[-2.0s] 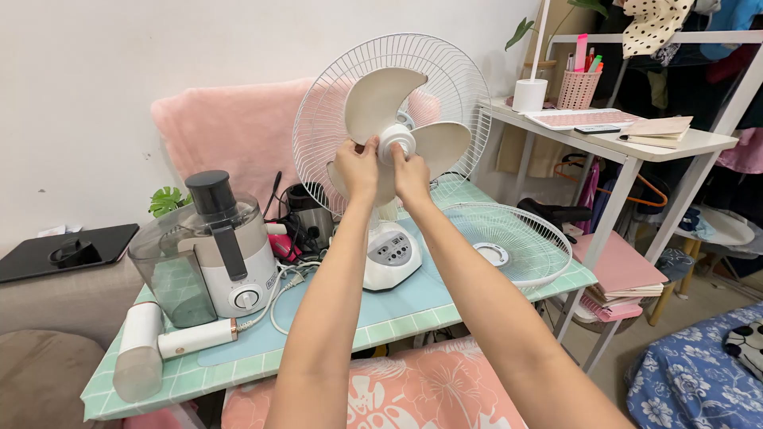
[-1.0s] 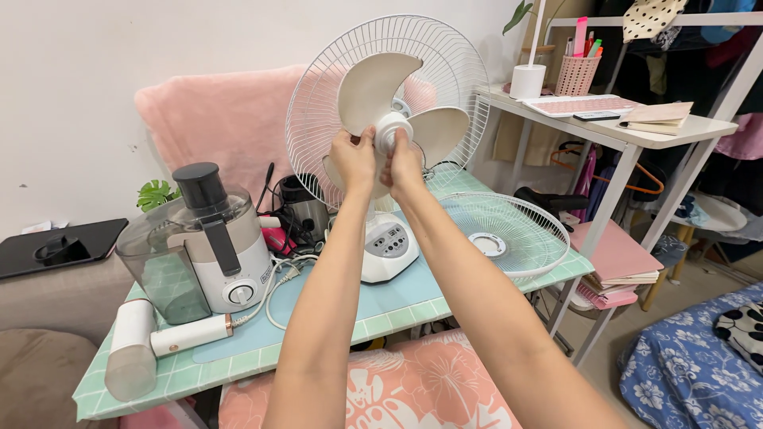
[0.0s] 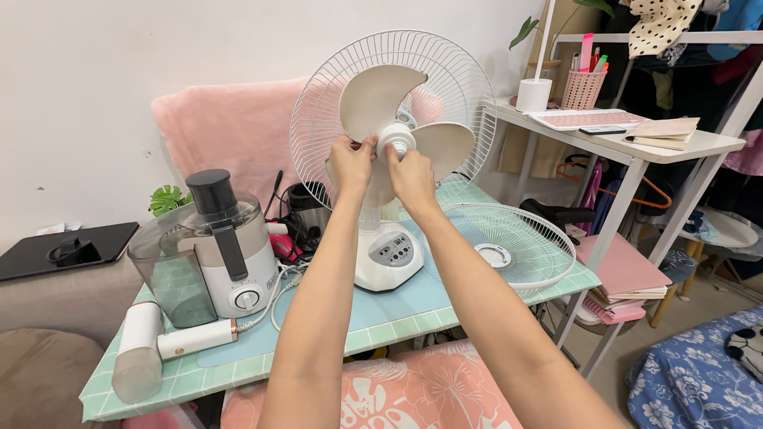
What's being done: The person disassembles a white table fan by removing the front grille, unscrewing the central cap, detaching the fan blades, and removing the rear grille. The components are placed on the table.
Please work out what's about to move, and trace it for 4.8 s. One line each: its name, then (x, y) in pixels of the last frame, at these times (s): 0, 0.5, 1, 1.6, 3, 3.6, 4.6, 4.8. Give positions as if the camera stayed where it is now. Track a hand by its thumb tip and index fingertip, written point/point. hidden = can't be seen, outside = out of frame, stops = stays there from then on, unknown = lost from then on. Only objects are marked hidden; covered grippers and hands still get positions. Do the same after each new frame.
right hand: (389, 149)/(402, 166) (406, 134)/(396, 167) (388, 142)/(404, 162) (406, 137)/(395, 167) (383, 159)/(416, 153) (399, 144)/(399, 180) (387, 151)/(410, 163) (401, 140)/(396, 177)

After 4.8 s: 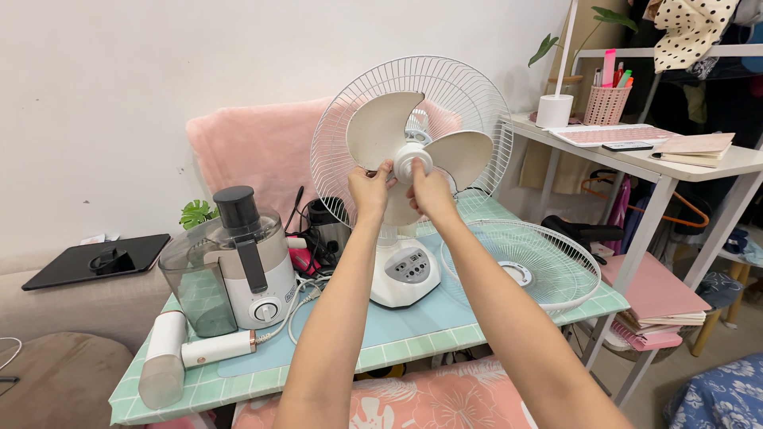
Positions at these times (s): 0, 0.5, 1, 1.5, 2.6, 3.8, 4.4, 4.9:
right hand: (415, 160)/(411, 196) (405, 171)/(437, 164) (402, 176)/(425, 171) (407, 164)/(424, 181) (398, 173)/(427, 183) (401, 180)/(434, 173) (403, 168)/(422, 158) (429, 166)/(416, 188)

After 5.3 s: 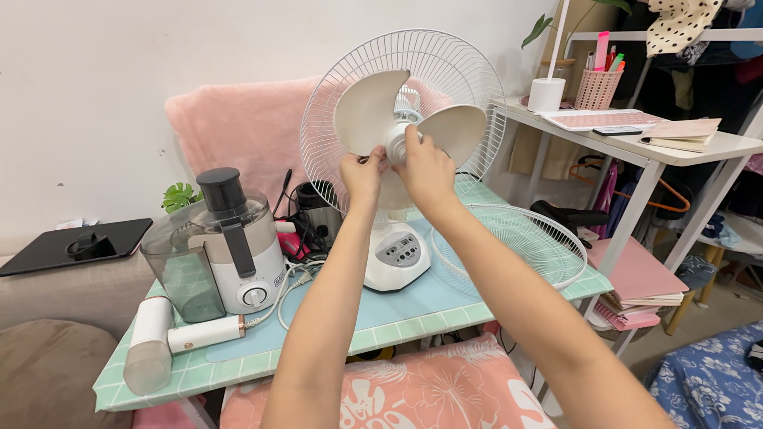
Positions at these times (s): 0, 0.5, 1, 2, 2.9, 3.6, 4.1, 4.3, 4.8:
right hand: (395, 169)/(412, 135) (400, 151)/(417, 156) (404, 147)/(413, 163) (395, 155)/(411, 142) (410, 143)/(408, 157) (397, 163)/(408, 140) (404, 144)/(402, 171) (417, 142)/(404, 164) (395, 151)/(424, 151)

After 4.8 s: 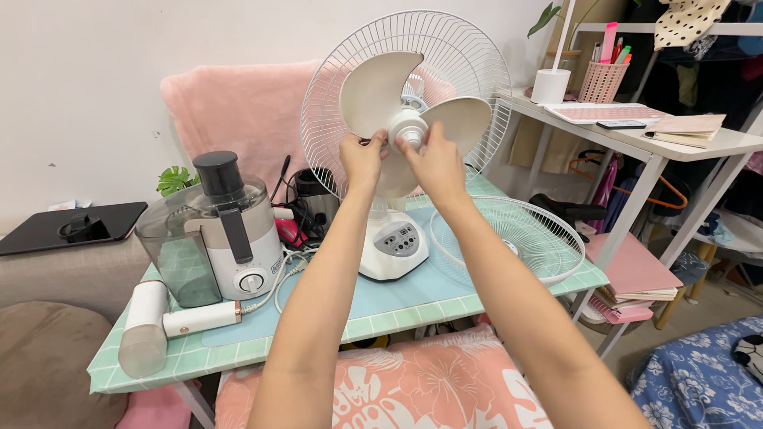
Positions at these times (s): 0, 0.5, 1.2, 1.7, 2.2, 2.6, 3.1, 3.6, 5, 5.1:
right hand: (398, 141)/(427, 141) (399, 153)/(415, 125) (424, 134)/(407, 147) (411, 133)/(441, 129) (403, 153)/(419, 133) (418, 133)/(406, 145) (416, 138)/(424, 154) (398, 151)/(426, 143) (395, 154)/(423, 138) (397, 147)/(424, 144)

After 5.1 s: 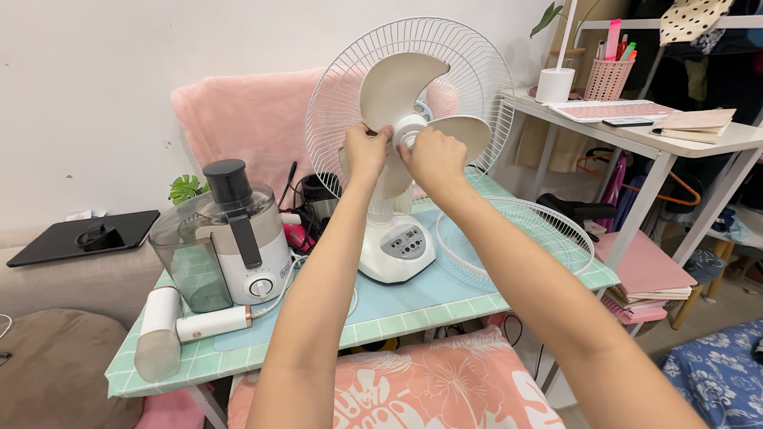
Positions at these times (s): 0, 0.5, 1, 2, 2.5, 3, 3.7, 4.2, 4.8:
white round fan cap: (410, 137) (413, 142) (415, 140) (425, 140) (429, 140) (427, 141) (424, 166) (418, 202) (360, 257)
white three-blade fan propeller: (410, 129) (411, 131) (413, 130) (423, 130) stops
left hand: (390, 128)/(384, 132) (387, 138)/(387, 139) (387, 138)/(388, 138) (394, 141)/(394, 141) (396, 142)/(396, 142) (396, 142)/(397, 141) (393, 140)/(394, 140) (391, 145)/(388, 142) (362, 250)/(357, 238)
right hand: (400, 148)/(427, 145) (416, 133)/(412, 162) (411, 136)/(427, 156) (425, 136)/(419, 167) (411, 150)/(443, 156) (414, 147)/(432, 163) (434, 156)/(419, 182) (413, 197)/(403, 214) (353, 269)/(353, 263)

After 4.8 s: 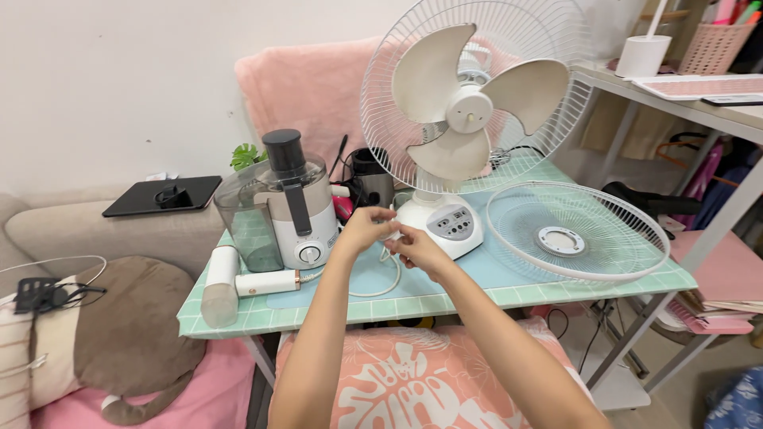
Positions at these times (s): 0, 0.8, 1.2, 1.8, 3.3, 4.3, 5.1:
white round fan cap: (393, 232) (339, 262) (334, 273) (333, 278) (314, 288) stops
left hand: (396, 226)/(393, 214) (350, 271)/(340, 248) (343, 286)/(333, 261) (343, 292)/(334, 266) (426, 174)/(402, 149) (432, 124)/(428, 124) (430, 117)/(431, 115)
right hand: (386, 243)/(387, 238) (352, 273)/(350, 258) (349, 276)/(344, 263) (352, 278)/(347, 265) (440, 174)/(437, 161) (467, 131)/(469, 128) (460, 125)/(466, 119)

